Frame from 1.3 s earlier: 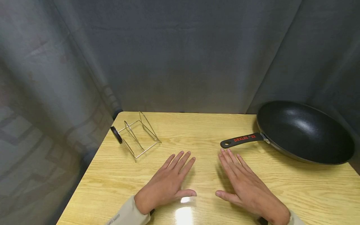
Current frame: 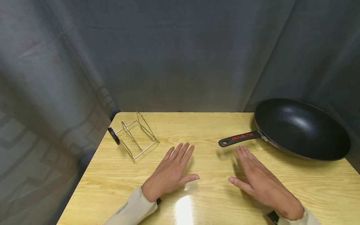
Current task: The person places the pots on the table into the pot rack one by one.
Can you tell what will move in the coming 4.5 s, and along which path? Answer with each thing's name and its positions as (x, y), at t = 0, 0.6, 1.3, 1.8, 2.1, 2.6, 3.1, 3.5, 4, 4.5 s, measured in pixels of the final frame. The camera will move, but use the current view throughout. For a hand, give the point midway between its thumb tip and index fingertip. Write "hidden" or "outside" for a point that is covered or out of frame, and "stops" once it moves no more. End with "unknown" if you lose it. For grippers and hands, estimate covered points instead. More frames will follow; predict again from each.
left hand: (198, 163) (209, 153) (218, 145) (225, 142) (230, 142) (233, 140) (236, 139) (236, 139) (239, 146) (239, 145)
right hand: (237, 165) (241, 158) (246, 151) (252, 146) (254, 143) (256, 139) (258, 134) (255, 130) (256, 129) (258, 128)

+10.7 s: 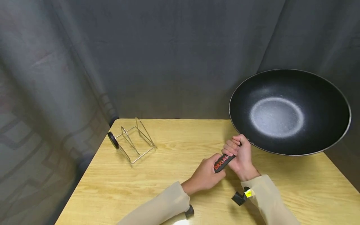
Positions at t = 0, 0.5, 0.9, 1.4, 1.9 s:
black wok with red-lettered handle: (287, 113) (274, 106) (269, 100) (246, 88) (218, 84)
left hand: (227, 171) (223, 174) (218, 178) (218, 180) (214, 181)
right hand: (239, 142) (230, 144) (224, 145) (213, 144) (201, 146)

